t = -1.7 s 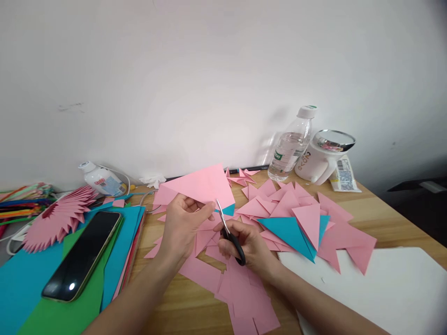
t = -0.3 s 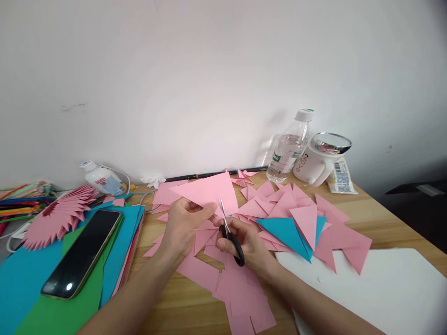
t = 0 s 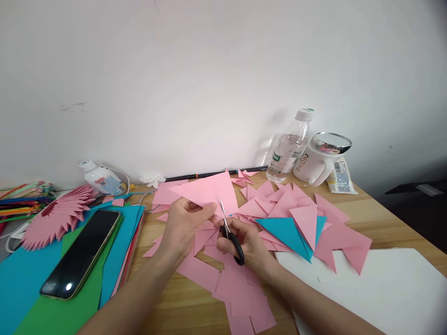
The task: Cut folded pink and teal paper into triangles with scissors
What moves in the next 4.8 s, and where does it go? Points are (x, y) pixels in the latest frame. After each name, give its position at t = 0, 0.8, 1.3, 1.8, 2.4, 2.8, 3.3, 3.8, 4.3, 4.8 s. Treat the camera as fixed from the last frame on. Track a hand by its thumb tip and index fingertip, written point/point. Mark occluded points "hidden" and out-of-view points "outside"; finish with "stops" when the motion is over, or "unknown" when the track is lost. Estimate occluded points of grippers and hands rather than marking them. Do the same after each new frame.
black-handled scissors: (230, 235) (231, 234) (230, 236) (232, 236) (233, 235) (233, 236) (233, 239) (238, 242) stops
folded pink paper triangle: (210, 191) (210, 190) (213, 196) (213, 200) (213, 200) (212, 201) (213, 204) (216, 211) stops
left hand: (216, 205)/(213, 206) (216, 202)/(211, 204) (215, 201)/(215, 205) (218, 204)/(219, 205) (219, 204)/(219, 205) (219, 205)/(219, 209) (214, 203)/(213, 193) (222, 207)/(221, 207) (223, 208)/(219, 215) (223, 208)/(217, 215)
right hand: (216, 245)/(218, 233) (216, 242)/(219, 236) (216, 247)/(221, 233) (216, 242)/(228, 237) (217, 243)/(228, 238) (217, 241)/(228, 241) (215, 246)/(226, 243) (218, 243)/(228, 248) (217, 243)/(230, 248) (217, 243)/(228, 254)

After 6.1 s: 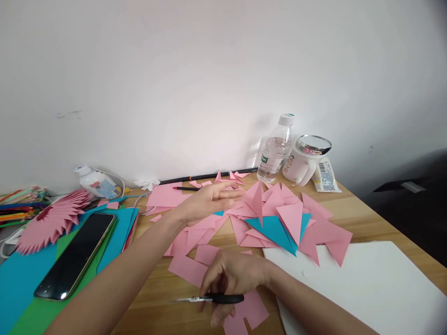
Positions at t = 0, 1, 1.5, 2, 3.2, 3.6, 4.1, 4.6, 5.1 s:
black-handled scissors: (212, 299) (229, 220) (236, 215) (254, 211) (227, 222) (231, 216) (255, 209) (249, 217) (217, 234)
folded pink paper sheet: hidden (168, 240) (123, 211) (126, 189) (170, 159) (120, 149) (175, 199) (179, 170) (200, 183)
folded pink paper sheet: hidden (192, 236) (153, 222) (138, 241) (205, 235) (214, 235) (219, 237) (219, 237) hidden
folded pink paper sheet: hidden hidden (137, 212) (147, 190) (198, 170) (159, 160) (184, 237) stops
left hand: (235, 202)/(242, 192) (163, 244)/(164, 232) (100, 210)/(115, 204) (81, 205)/(87, 196) (155, 176)/(156, 178) (118, 177)/(118, 181) (167, 202)/(168, 206) (174, 189)/(175, 186) (193, 199)/(195, 206)
right hand: (218, 332)/(199, 313) (218, 218)/(219, 205) (225, 215)/(227, 205) (246, 203)/(248, 198) (213, 227)/(216, 220) (217, 221)/(221, 209) (242, 203)/(251, 190) (232, 213)/(237, 197) (203, 249)/(206, 232)

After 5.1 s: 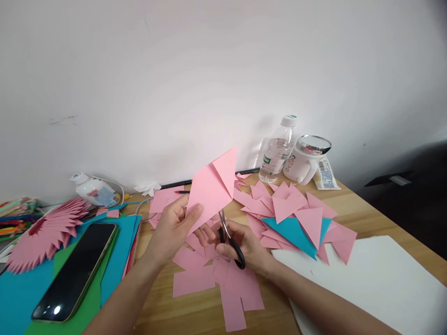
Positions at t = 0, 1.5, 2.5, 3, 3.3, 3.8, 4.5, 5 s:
folded pink paper sheet: (210, 189) (218, 195) (217, 195) (216, 195) (214, 196) (215, 201) (213, 204) (213, 212)
left hand: (205, 206)/(206, 213) (212, 218)/(211, 220) (212, 218)/(211, 220) (210, 214)/(208, 221) (210, 217)/(211, 226) (211, 220)/(208, 229) (209, 221)/(206, 230) (214, 225)/(209, 236)
right hand: (218, 257)/(217, 238) (219, 257)/(213, 235) (217, 254)/(219, 243) (216, 253)/(218, 245) (216, 260)/(214, 242) (217, 259)/(217, 247) stops

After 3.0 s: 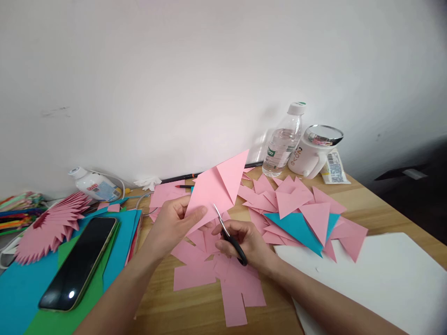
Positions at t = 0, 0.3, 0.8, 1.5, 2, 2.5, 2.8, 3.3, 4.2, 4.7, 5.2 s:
folded pink paper sheet: (215, 190) (213, 191) (214, 196) (212, 199) (212, 207) (212, 205) (211, 206) (213, 206) (213, 215) (212, 216) (210, 218)
left hand: (208, 209)/(207, 217) (209, 212)/(210, 222) (210, 216)/(207, 225) (208, 217)/(204, 226) (213, 221)/(207, 232) (214, 219)/(214, 229) (213, 220)/(211, 231) (207, 207)/(197, 226) (212, 218)/(199, 232) stops
right hand: (215, 249)/(217, 241) (215, 256)/(213, 238) (216, 256)/(217, 243) (216, 252)/(216, 244) (214, 259)/(219, 246) (214, 257)/(223, 247) (216, 254)/(230, 250) (215, 251)/(222, 247) (214, 261)/(219, 242) (214, 261)/(219, 245) (214, 256)/(223, 244)

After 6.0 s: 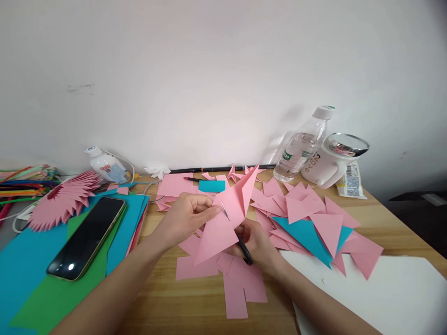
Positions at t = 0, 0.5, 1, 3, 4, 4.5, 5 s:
black-handled scissors: (241, 245) (244, 247) (243, 248) (242, 247) (242, 245) (236, 244) (250, 267)
folded pink paper sheet: (223, 221) (222, 228) (220, 231) (221, 239) (219, 243) (201, 237) (216, 233)
left hand: (222, 209)/(206, 223) (221, 207)/(208, 223) (221, 208)/(212, 225) (218, 211)/(202, 220) (220, 213)/(202, 221) (210, 216)/(199, 226) (252, 220)/(256, 222)
right hand: (220, 255)/(219, 233) (223, 255)/(224, 235) (222, 252)/(226, 227) (222, 241)/(221, 231) (222, 249)/(229, 244) (221, 264)/(225, 244) (266, 318)/(235, 298)

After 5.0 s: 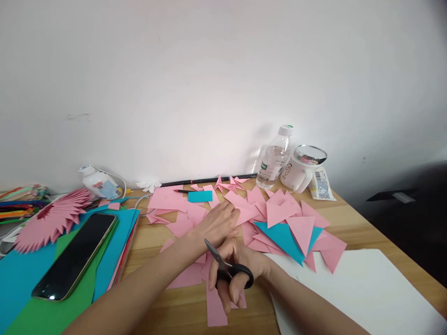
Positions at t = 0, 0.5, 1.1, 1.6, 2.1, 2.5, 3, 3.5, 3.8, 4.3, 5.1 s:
black-handled scissors: (227, 268) (238, 280) (234, 223) (233, 224) (214, 249) (215, 246) stops
folded pink paper sheet: (202, 242) (216, 236) (204, 228) (205, 209) (195, 201) (199, 206) (199, 206) (199, 206) (199, 207) (198, 207) (198, 211)
left hand: (235, 227)/(238, 229) (214, 206)/(224, 209) (197, 219)/(204, 224) (205, 215)/(204, 230) (197, 215)/(199, 223) (202, 223)/(202, 229) (201, 224)/(201, 230) (202, 224)/(203, 230) (202, 224)/(202, 230) (203, 224)/(202, 230) (198, 216)/(203, 227)
right hand: (237, 309)/(214, 298) (265, 318)/(230, 304) (218, 227)/(219, 219) (217, 226)/(220, 218) (206, 262)/(202, 246) (207, 257)/(206, 246) (205, 257)/(204, 247) (204, 261)/(205, 249) (205, 257)/(206, 252) (204, 257)/(204, 248) (203, 258)/(206, 248)

